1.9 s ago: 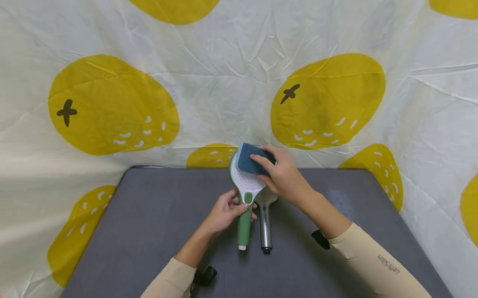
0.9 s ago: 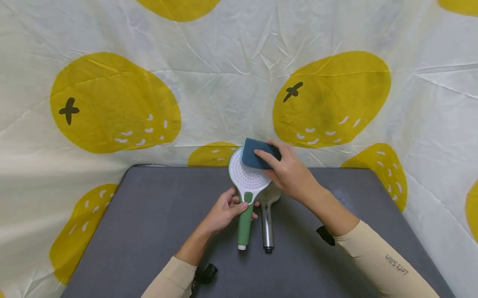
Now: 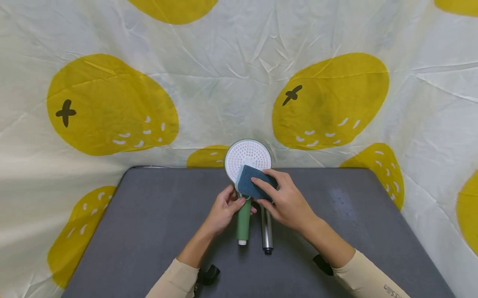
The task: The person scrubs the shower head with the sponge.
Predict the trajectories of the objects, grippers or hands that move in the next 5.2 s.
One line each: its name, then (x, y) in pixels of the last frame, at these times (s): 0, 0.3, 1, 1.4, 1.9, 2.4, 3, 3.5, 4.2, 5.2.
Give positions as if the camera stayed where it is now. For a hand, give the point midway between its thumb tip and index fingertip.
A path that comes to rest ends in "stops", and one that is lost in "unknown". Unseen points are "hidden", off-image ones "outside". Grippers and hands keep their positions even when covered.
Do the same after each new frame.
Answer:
blue sponge: (255, 183) (262, 173) (256, 179) (256, 186) (270, 162) (256, 191) (270, 159) (275, 157) (280, 163) (256, 157)
right hand: (259, 192) (267, 182) (261, 188) (263, 193) (280, 170) (267, 195) (279, 167) (284, 162) (289, 167) (261, 164)

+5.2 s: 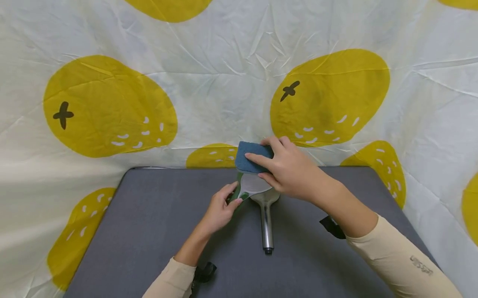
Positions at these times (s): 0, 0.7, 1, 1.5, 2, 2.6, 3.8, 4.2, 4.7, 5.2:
green and white shower head: (248, 186) (249, 186) (249, 184) (248, 182) (249, 181) (244, 184) (236, 187) (234, 186) (239, 193) (247, 191)
blue sponge: (253, 158) (284, 156) (290, 155) (268, 157) (244, 183) (258, 166) (267, 177) (282, 180) (283, 186) (275, 190)
left hand: (246, 191) (248, 191) (250, 192) (249, 189) (247, 191) (245, 192) (236, 187) (237, 181) (240, 187) (243, 183)
right hand: (259, 165) (296, 156) (298, 156) (272, 167) (252, 189) (263, 175) (271, 187) (286, 190) (287, 196) (279, 200)

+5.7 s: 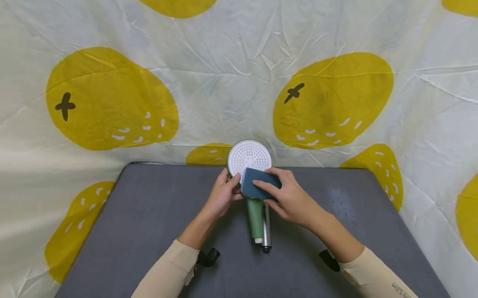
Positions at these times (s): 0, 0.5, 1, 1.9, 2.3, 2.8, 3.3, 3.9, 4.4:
green and white shower head: (251, 181) (250, 182) (245, 182) (243, 181) (244, 180) (244, 182) (242, 177) (243, 174) (238, 172)
blue sponge: (259, 184) (254, 207) (249, 221) (253, 222) (254, 210) (249, 208) (253, 226) (254, 191) (253, 189)
left hand: (245, 171) (243, 172) (239, 171) (237, 169) (239, 170) (240, 171) (234, 166) (235, 165) (228, 163)
right hand: (265, 193) (261, 218) (256, 229) (261, 230) (262, 219) (259, 213) (263, 234) (261, 199) (260, 197)

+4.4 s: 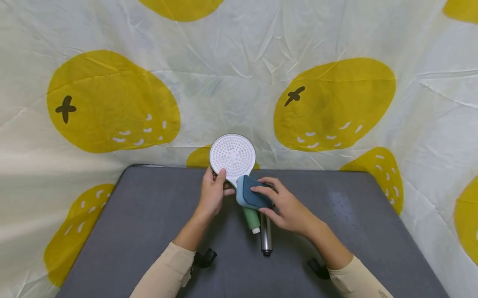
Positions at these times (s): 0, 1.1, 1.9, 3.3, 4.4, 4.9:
green and white shower head: (238, 175) (231, 170) (230, 169) (239, 172) (229, 175) (231, 179)
blue sponge: (253, 193) (252, 187) (265, 207) (267, 222) (269, 217) (269, 215)
left hand: (229, 166) (220, 160) (220, 161) (231, 166) (232, 162) (233, 170)
right hand: (260, 201) (261, 191) (272, 217) (279, 230) (280, 225) (279, 223)

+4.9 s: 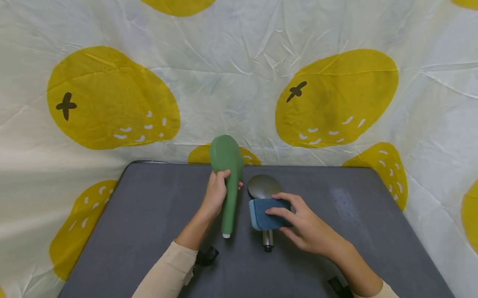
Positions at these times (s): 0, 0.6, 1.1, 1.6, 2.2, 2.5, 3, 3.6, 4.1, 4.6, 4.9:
green and white shower head: (231, 177) (241, 180) (243, 184) (240, 178) (240, 176) (239, 178) (235, 175) (240, 177) (234, 171) stops
blue sponge: (269, 214) (270, 191) (259, 175) (249, 221) (246, 190) (245, 205) (245, 224) (254, 169) (254, 200) (256, 205) (253, 196)
left hand: (233, 168) (241, 170) (244, 171) (239, 169) (242, 171) (240, 169) (230, 162) (235, 166) (225, 160) stops
right hand: (279, 222) (278, 201) (264, 184) (259, 227) (256, 196) (256, 210) (257, 229) (260, 179) (264, 206) (265, 210) (262, 203)

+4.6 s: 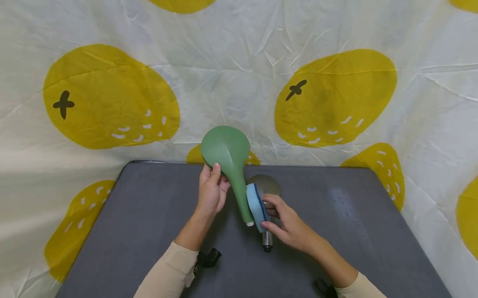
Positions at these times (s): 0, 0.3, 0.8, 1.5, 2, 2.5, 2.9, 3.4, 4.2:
green and white shower head: (233, 168) (235, 171) (227, 170) (228, 174) (233, 176) (231, 186) (228, 196) (224, 203) (220, 204)
blue sponge: (257, 207) (254, 198) (261, 217) (252, 223) (251, 226) (277, 206) (300, 193) (310, 185) (309, 181)
left hand: (223, 157) (224, 160) (217, 159) (221, 163) (227, 167) (229, 175) (227, 184) (223, 190) (213, 188)
right hand: (266, 211) (263, 204) (269, 226) (260, 229) (260, 232) (284, 214) (306, 201) (317, 193) (317, 186)

